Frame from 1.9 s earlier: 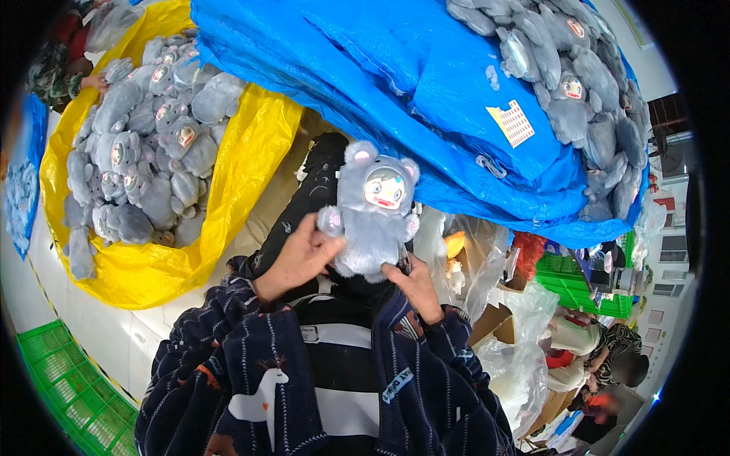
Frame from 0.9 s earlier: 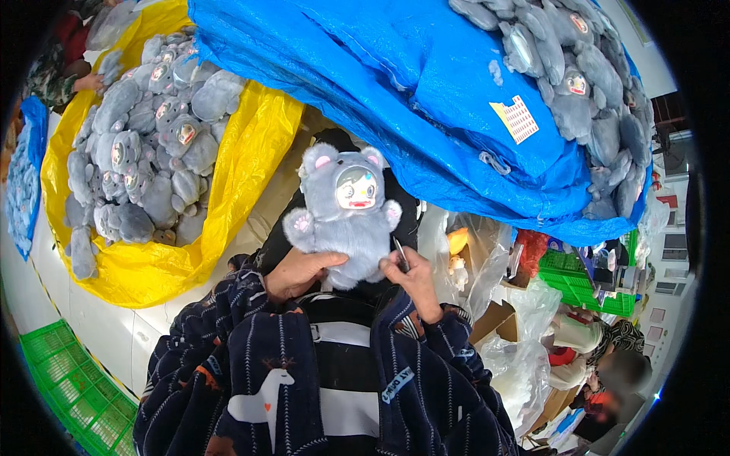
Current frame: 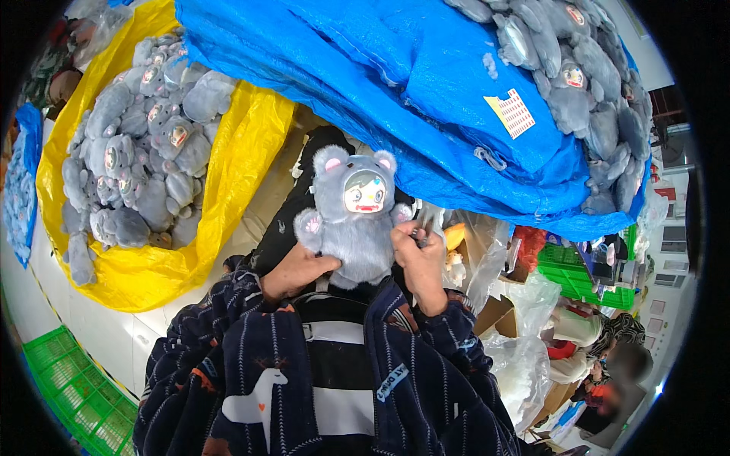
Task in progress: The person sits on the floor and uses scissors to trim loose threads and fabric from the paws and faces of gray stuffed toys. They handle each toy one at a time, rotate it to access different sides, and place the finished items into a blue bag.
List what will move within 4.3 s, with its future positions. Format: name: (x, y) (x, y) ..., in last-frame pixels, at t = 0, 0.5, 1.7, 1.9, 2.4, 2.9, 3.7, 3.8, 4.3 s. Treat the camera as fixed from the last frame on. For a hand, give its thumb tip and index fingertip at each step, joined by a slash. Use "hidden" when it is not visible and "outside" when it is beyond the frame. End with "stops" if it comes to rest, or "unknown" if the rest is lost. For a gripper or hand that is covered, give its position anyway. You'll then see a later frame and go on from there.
gray plush bear toy: (352, 217) (350, 217) (351, 218) (351, 218) (350, 218) (352, 219) (341, 204) (341, 205) (349, 201)
small thread-snip scissors: (420, 234) (372, 227) (377, 225) (376, 224) (373, 223) (360, 253) (401, 254) (402, 252) (417, 243)
left hand: (341, 263)/(347, 231) (342, 263)/(349, 237) (339, 258)/(346, 240) (337, 260)/(344, 241) (340, 258)/(347, 239) (341, 263)/(347, 250) (342, 265)/(343, 266) (340, 266)/(344, 261) (328, 229)/(332, 206)
right hand: (392, 233)/(389, 233) (364, 226)/(372, 215) (379, 235)/(387, 218) (377, 234)/(384, 217) (372, 234)/(381, 217) (355, 254)/(358, 242) (379, 260)/(374, 255) (383, 261)/(376, 255) (392, 237)/(404, 221)

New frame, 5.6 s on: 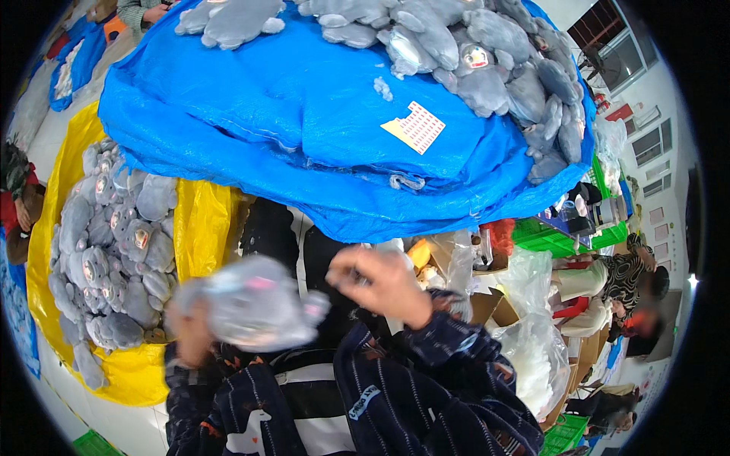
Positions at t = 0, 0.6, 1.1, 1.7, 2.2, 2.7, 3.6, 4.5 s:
gray plush bear toy: (253, 304) (112, 212) stops
gray plush bear toy: (431, 33) (459, 28) (416, 97) (302, 283) (286, 298) (257, 313) (291, 299) (302, 286)
small thread-snip scissors: (355, 277) hidden hidden (385, 241) (364, 258) (361, 285) (361, 263) (376, 258)
left hand: (192, 292)/(198, 286) (287, 282)/(289, 268) (272, 271)/(252, 226) (278, 298)/(274, 276) (241, 299)/(245, 285) (257, 285)/(267, 281) (279, 273)/(287, 269) (281, 316)/(285, 306)
right hand: (334, 276)/(338, 267) (453, 60)/(463, 52) unknown

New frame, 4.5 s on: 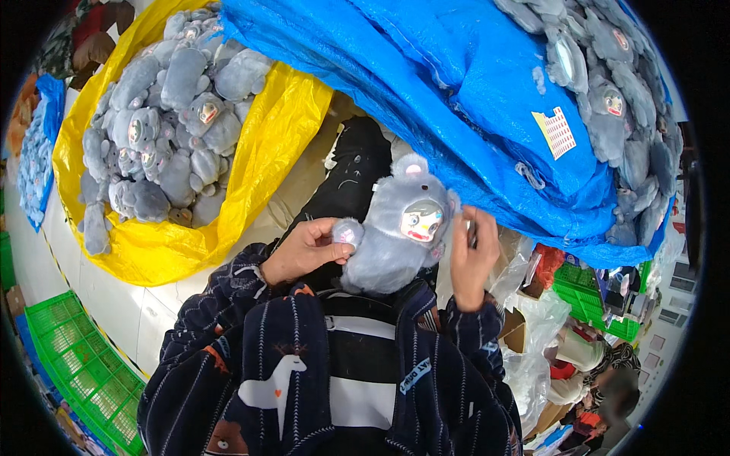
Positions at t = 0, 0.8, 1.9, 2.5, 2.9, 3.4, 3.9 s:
gray plush bear toy: (399, 228) (402, 226) (394, 225) (387, 214) stops
small thread-snip scissors: (472, 233) hidden (435, 251) (449, 247) (440, 264) (442, 258) (444, 255)
left hand: (349, 249)/(356, 239) (357, 250)/(364, 245) (343, 251)/(346, 230) (414, 263)/(419, 240) (425, 247)/(419, 232) stops
right hand: (453, 221)/(460, 211) (383, 255)/(393, 229) (424, 252)/(433, 230) (433, 249)/(431, 247) (434, 266)/(440, 260) (433, 259)/(437, 254) (435, 256)/(442, 246)

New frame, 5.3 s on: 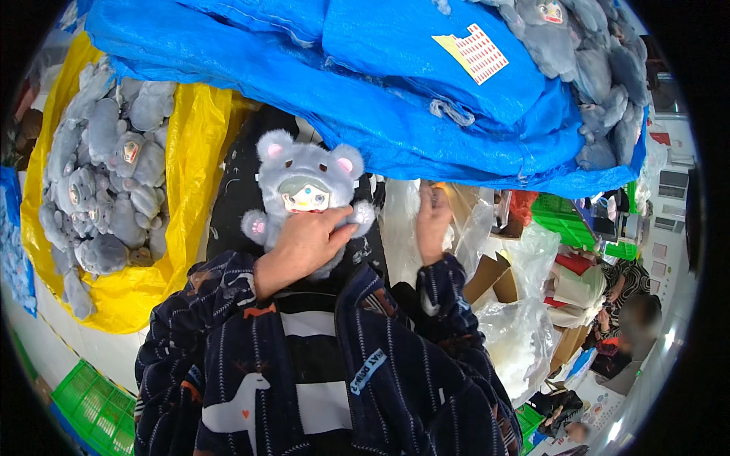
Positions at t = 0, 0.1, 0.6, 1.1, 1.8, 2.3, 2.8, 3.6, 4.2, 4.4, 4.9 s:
gray plush bear toy: (307, 201) (308, 201) (315, 207) (319, 185) (314, 227) (333, 266) (310, 231) (315, 256) (321, 245) (322, 240) (328, 229)
small thread-snip scissors: (433, 199) (430, 209) (379, 251) (362, 243) (407, 208) (431, 240) (338, 299) (322, 256) (387, 253) (316, 273) (314, 274)
left hand: (352, 231)/(347, 212) (352, 231)/(349, 212) (278, 276)/(282, 260) (296, 243)/(311, 224) (282, 254)/(291, 202) (284, 268)/(294, 233) (264, 241)/(279, 220) (294, 256)/(296, 242) (291, 249)/(289, 231) (293, 251)/(288, 230) (309, 267)/(313, 237)
right hand: (411, 193)/(411, 192) (415, 198)/(414, 195) (359, 246)/(369, 251) (343, 257)/(340, 254) (369, 214)/(372, 203) (401, 245)/(390, 238) (335, 289)/(322, 272) (328, 257)/(324, 244) (358, 258)/(350, 241) (325, 282)/(322, 266) (333, 282)/(329, 259)

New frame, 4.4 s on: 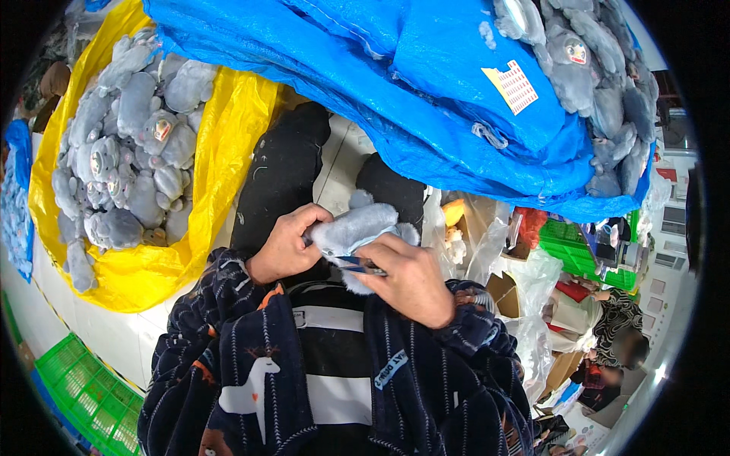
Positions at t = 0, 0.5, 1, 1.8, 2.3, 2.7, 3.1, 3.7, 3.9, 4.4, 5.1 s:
gray plush bear toy: (359, 237) (371, 226) (377, 226) (364, 239) (240, 197) hidden hidden hidden hidden hidden hidden
gray plush bear toy: (519, 19) (519, 19) (519, 19) (519, 19) (519, 19) (518, 12) (535, 1) (341, 243) (337, 241) (339, 231) (370, 258)
small thread-snip scissors: (358, 264) (354, 267) (370, 269) (403, 197) (452, 208) (518, 34) (556, 21) (406, 215) (421, 227) (447, 203) (420, 249)
left hand: (330, 244)/(328, 225) (347, 260)/(358, 231) (354, 259)/(368, 232) (335, 267)/(345, 252) (193, 218)/(181, 184) (136, 180)/(133, 171) (253, 164)/(257, 153) (320, 244)/(326, 221) (319, 229)/(322, 221) (306, 192)/(324, 206) (352, 284)/(356, 231)
right hand: (365, 274)/(366, 258) (370, 276)/(372, 253) (392, 272)/(388, 252) (390, 207)/(395, 203) (430, 205)/(436, 190) (518, 43)/(524, 29) (548, 24)/(556, 14) (381, 231)/(386, 214) (386, 234)/(395, 217) (416, 204)/(412, 207) (381, 249)/(381, 233)

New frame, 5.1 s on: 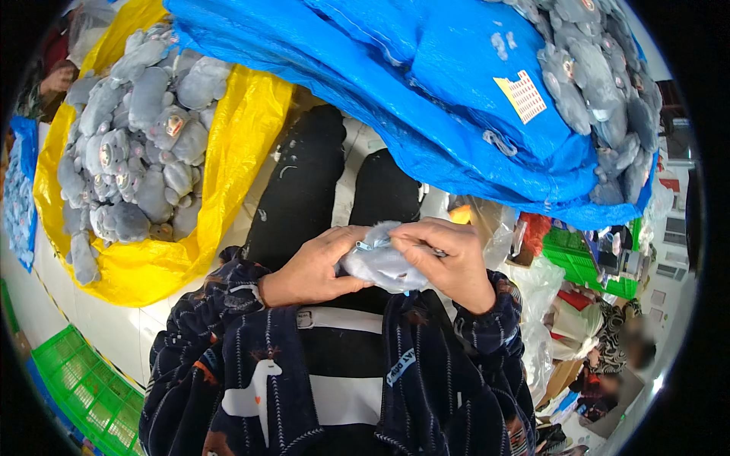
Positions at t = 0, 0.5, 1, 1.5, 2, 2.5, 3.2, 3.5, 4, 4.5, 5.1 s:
gray plush bear toy: (386, 258) (405, 264) (404, 280) (408, 277) (421, 292) (377, 248) (377, 216) (381, 220) (377, 221) (380, 215) (385, 217)
small thread-snip scissors: (435, 250) (380, 281) (392, 287) (407, 291) (446, 283) (460, 265) (420, 266) (419, 269) (403, 272) (392, 262) (399, 245)
left hand: (364, 284)/(370, 231) (373, 289)/(394, 247) (380, 296)/(399, 254) (393, 293)/(408, 256) (408, 291)/(412, 273) (411, 283)/(411, 265) (388, 273)/(380, 263) (385, 276)/(377, 270) (370, 276)/(363, 270) (370, 242)/(352, 239) (367, 242)/(356, 249)
right hand: (397, 249)/(397, 233) (401, 289)/(397, 267) (404, 295)/(400, 277) (408, 297)/(410, 280) (439, 296)/(448, 283) (438, 271)/(448, 269) (419, 272)/(419, 253) (419, 274)/(421, 255) (412, 275)/(407, 260) (384, 264)/(388, 249) (383, 248)/(387, 236)

